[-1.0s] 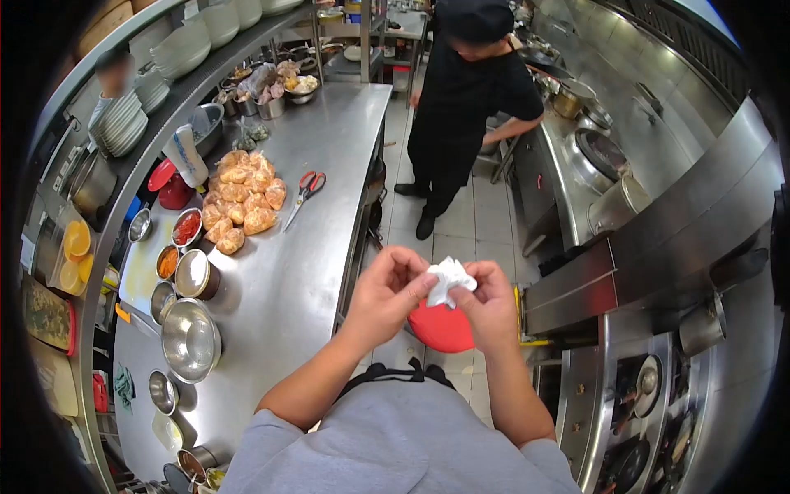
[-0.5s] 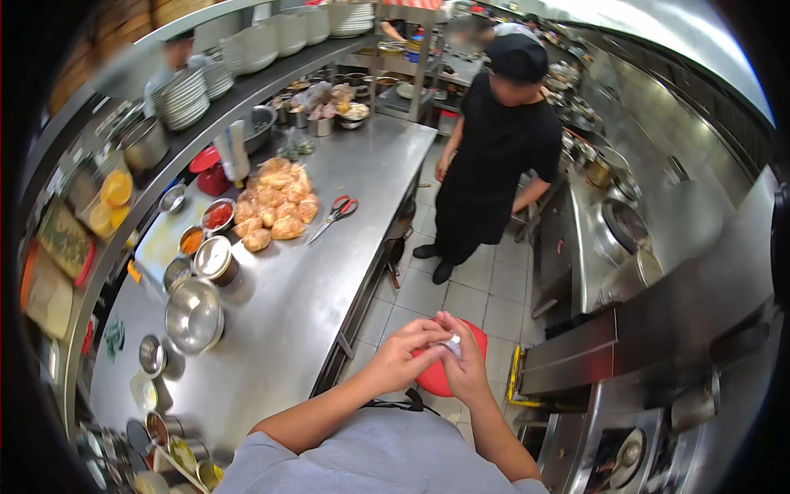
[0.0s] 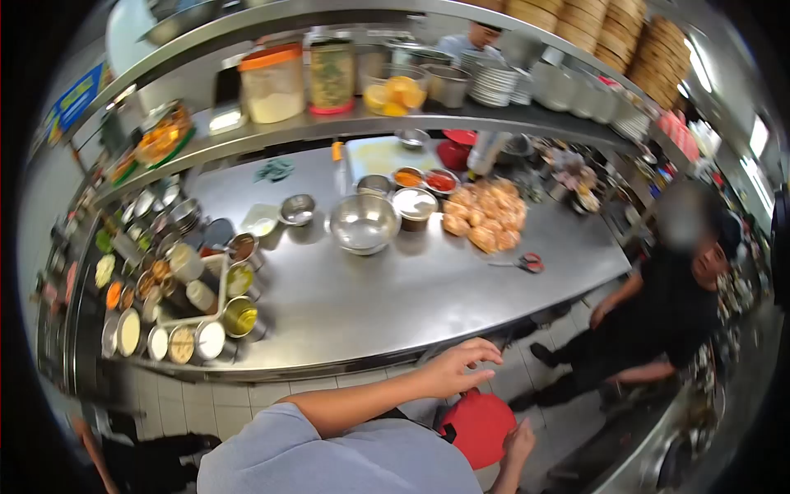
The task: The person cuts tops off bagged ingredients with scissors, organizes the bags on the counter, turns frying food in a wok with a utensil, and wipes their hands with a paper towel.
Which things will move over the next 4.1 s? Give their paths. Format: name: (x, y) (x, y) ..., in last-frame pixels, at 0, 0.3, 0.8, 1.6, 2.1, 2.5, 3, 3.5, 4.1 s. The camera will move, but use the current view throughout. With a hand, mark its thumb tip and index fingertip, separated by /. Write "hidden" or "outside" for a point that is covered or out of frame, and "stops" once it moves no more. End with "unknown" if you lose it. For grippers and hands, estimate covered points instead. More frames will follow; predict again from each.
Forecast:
left hand: (490, 373)/(499, 361) (442, 244)/(443, 224) (375, 41)/(376, 34) (362, 46)/(353, 48) (365, 46)/(356, 49) (374, 48)/(366, 48) (427, 41)/(427, 35) (547, 215)/(552, 203) outside
right hand: (523, 420)/(513, 430) (470, 420)/(469, 411) (465, 440)/(468, 430) (443, 475)/(450, 470) (434, 479)/(441, 476) (447, 476)/(453, 471) (465, 462)/(464, 458) (583, 386)/(589, 341) outside

